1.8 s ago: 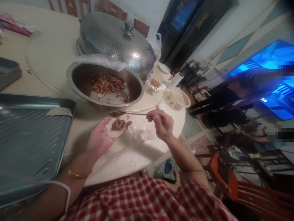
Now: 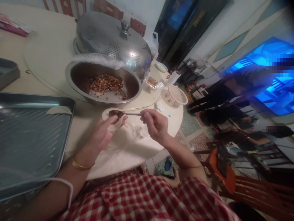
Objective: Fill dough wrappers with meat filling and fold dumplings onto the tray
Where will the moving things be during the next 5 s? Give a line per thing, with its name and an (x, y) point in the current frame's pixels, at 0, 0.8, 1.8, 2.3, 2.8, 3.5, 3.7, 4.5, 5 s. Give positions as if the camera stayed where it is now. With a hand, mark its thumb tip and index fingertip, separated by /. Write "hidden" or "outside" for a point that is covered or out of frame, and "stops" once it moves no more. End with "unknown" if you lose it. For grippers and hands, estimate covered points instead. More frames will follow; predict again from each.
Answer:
metal spoon: (130, 114) (128, 116) (125, 113) (126, 112) (131, 109) (133, 110) (133, 108) (133, 88) (128, 108)
round dough wrapper with meat filling: (113, 119) (112, 119) (110, 119) (110, 119) (110, 119) (111, 119) (110, 118) (108, 119) (105, 118)
left hand: (119, 115)/(119, 111) (116, 115)/(117, 112) (116, 115)/(116, 113) (117, 115)/(115, 112) (109, 113)/(115, 108) (113, 111)/(116, 109) (104, 108)/(114, 107) (92, 108)/(112, 107) (84, 108)/(106, 103)
right hand: (146, 114)/(140, 114) (140, 120)/(132, 119) (140, 119)/(134, 116) (144, 112)/(138, 112) (152, 104)/(146, 107) (149, 103)/(144, 107) (154, 102)/(147, 105) (155, 83)/(148, 86) (151, 95)/(149, 101)

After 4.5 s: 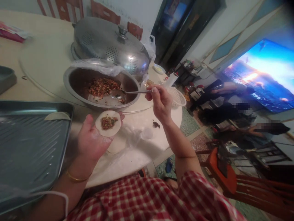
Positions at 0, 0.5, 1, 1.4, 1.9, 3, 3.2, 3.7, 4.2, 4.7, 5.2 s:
metal spoon: (132, 93) (128, 112) (129, 116) (128, 114) (120, 112) (107, 74) stops
round dough wrapper with meat filling: (108, 123) (104, 123) (105, 123) (108, 124) (112, 125) (115, 128) (126, 130) (140, 140) (129, 149) (129, 150) (125, 143)
crumpled white tissue: (159, 109) (159, 109) (159, 109) (159, 109) (159, 109) (159, 109) (163, 110) (149, 112) (105, 159) (115, 138) (117, 163)
left hand: (91, 114)/(111, 111) (83, 113)/(105, 108) (84, 116)/(107, 110) (91, 116)/(110, 111) (94, 116)/(114, 114) (101, 114)/(116, 114) (116, 115)/(126, 115) (132, 125)/(142, 125) (120, 132)/(130, 125) (115, 129)/(134, 130) (119, 126)/(126, 124)
right hand: (154, 88)/(147, 90) (151, 99)/(149, 105) (146, 109)/(147, 115) (144, 107)/(146, 110) (126, 104)/(128, 105) (154, 83)/(152, 87) (163, 106)/(162, 107) (148, 109)/(144, 110) (118, 152)/(104, 152) (107, 121)/(116, 126) (105, 135)/(110, 150)

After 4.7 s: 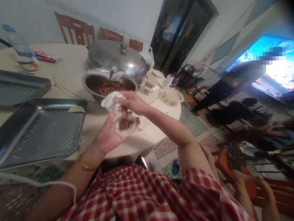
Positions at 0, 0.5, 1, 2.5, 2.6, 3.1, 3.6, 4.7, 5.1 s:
round dough wrapper with meat filling: (125, 125) (124, 123) (123, 121) (128, 128) (127, 127) (122, 123) (127, 122) (122, 122) (123, 118)
crumpled white tissue: (112, 103) (110, 111) (117, 112) (162, 107) stops
left hand: (115, 108)/(129, 111) (118, 109)/(124, 109) (120, 111)/(126, 108) (119, 117)/(130, 116) (118, 115)/(128, 115) (110, 111)/(125, 112) (112, 112)/(127, 111) (104, 111)/(121, 107) (104, 109)/(123, 107)
right hand: (109, 99)/(115, 104) (107, 105)/(111, 117) (116, 103)/(116, 108) (138, 127)/(133, 118) (134, 128)/(129, 119) (145, 121)/(144, 119) (143, 118)/(140, 114) (112, 143)/(112, 124) (145, 123)/(145, 122)

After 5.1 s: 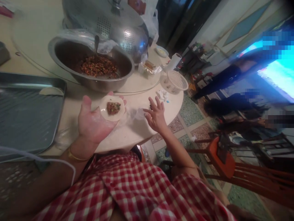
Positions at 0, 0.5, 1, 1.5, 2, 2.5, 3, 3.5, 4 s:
round dough wrapper with meat filling: (113, 108) (117, 109) (112, 108) (117, 108) (115, 109) (118, 113) (122, 115) (128, 121) (127, 120)
left hand: (85, 95)/(112, 94) (93, 96)/(118, 95) (87, 95)/(113, 93) (94, 96)/(117, 94) (92, 96)/(115, 95) (97, 97)/(119, 98) (104, 99)/(124, 102) (114, 103)/(133, 106) (114, 101)/(131, 107)
right hand: (141, 114)/(141, 112) (119, 139)/(118, 119) (139, 120)/(140, 113) (134, 126)/(134, 114) (125, 130)/(124, 114) (127, 122)/(127, 106) (130, 118)/(131, 105) (131, 114)/(128, 107) (160, 95)/(162, 93)

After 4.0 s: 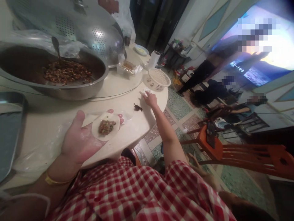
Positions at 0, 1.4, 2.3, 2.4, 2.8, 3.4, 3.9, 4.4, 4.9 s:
round dough wrapper with meat filling: (106, 127) (99, 126) (101, 133) (100, 133) (103, 136) (101, 137) (103, 134) (102, 135) (100, 137)
left hand: (85, 110)/(110, 112) (72, 109)/(103, 110) (99, 128)/(104, 114) (101, 132)/(104, 113) (105, 133)/(110, 121) (100, 130)/(110, 121) (99, 132)/(107, 118) (95, 127)/(105, 120) (95, 142)/(96, 136)
right hand: (144, 95)/(146, 93) (112, 127)/(108, 127) (104, 139)/(103, 138) (103, 141)/(103, 139) (100, 145)/(103, 144) (103, 138)/(104, 138) (102, 135)/(102, 126) (109, 129)/(105, 130) (107, 130)/(106, 130)

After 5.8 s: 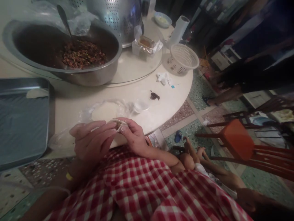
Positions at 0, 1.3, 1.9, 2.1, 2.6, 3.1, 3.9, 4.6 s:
round dough wrapper with meat filling: (117, 126) (115, 126) (113, 124) (115, 123) (115, 126) (113, 128) (113, 127) (111, 130)
left hand: (110, 133)/(116, 132) (103, 125)/(105, 119) (107, 121)/(108, 120) (108, 122)/(109, 123) (112, 124)/(113, 125) (108, 123)/(108, 127) (104, 126)/(108, 124) (106, 130)/(108, 129)
right hand: (119, 128)/(115, 121) (119, 127)/(114, 121) (118, 124)/(114, 121) (119, 121)/(115, 118) (117, 125)/(112, 126) (112, 131)/(113, 126) (118, 126)/(117, 124) (113, 132)/(110, 125)

